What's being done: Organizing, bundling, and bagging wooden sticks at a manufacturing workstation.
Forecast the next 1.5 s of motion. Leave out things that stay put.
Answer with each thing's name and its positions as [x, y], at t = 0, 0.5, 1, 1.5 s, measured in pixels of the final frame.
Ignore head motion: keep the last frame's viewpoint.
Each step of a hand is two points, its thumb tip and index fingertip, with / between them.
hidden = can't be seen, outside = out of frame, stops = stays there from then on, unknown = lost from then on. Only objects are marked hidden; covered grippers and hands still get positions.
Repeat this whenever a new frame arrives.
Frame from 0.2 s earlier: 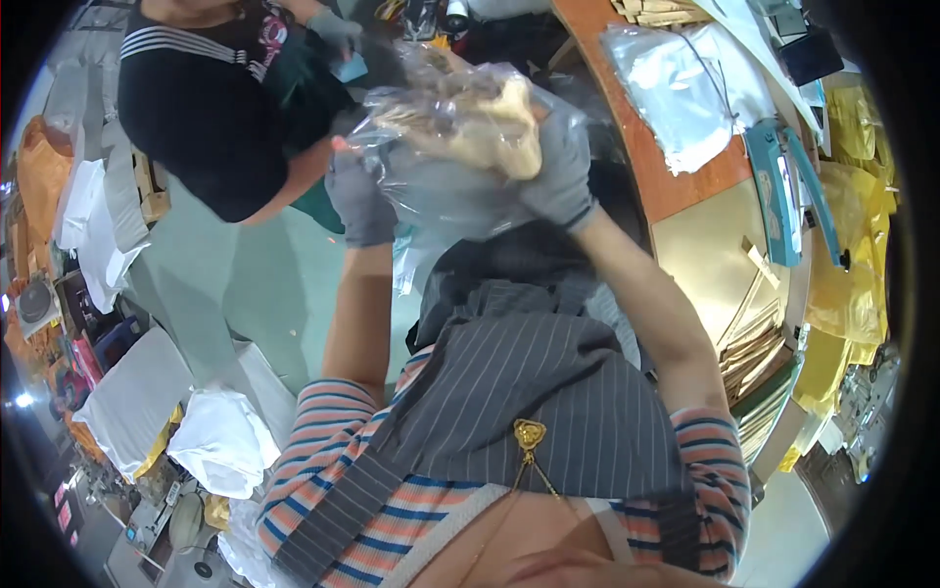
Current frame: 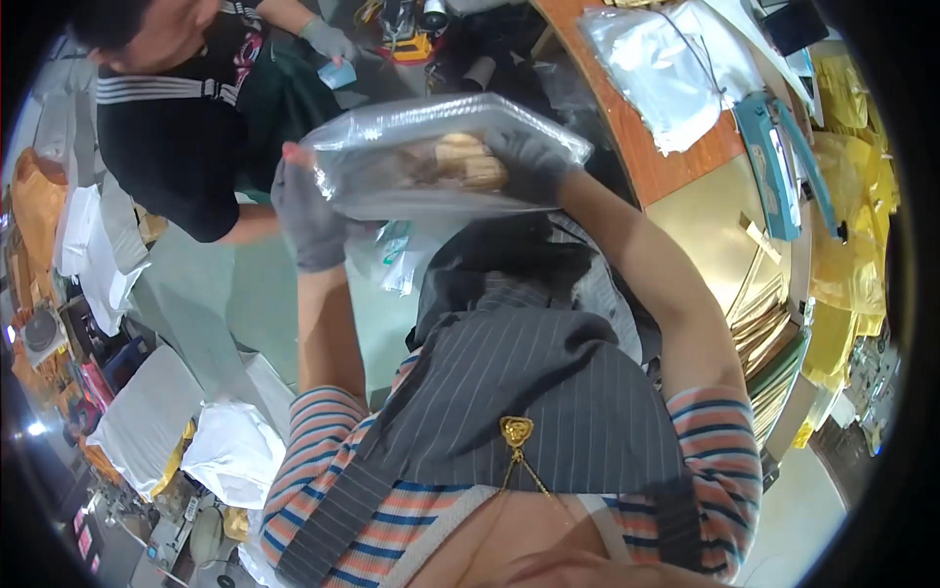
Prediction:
large clear plastic bag: [423, 173] [446, 162] [551, 92] [551, 92]
bundle of wooden sticks: [457, 160] [473, 132] hidden hidden
left hand: [310, 147]/[331, 163] [295, 137]/[315, 152] outside [752, 242]/[761, 222]
right hand: [485, 179]/[478, 147] [546, 131]/[537, 102] [689, 192]/[723, 154] [759, 310]/[768, 330]

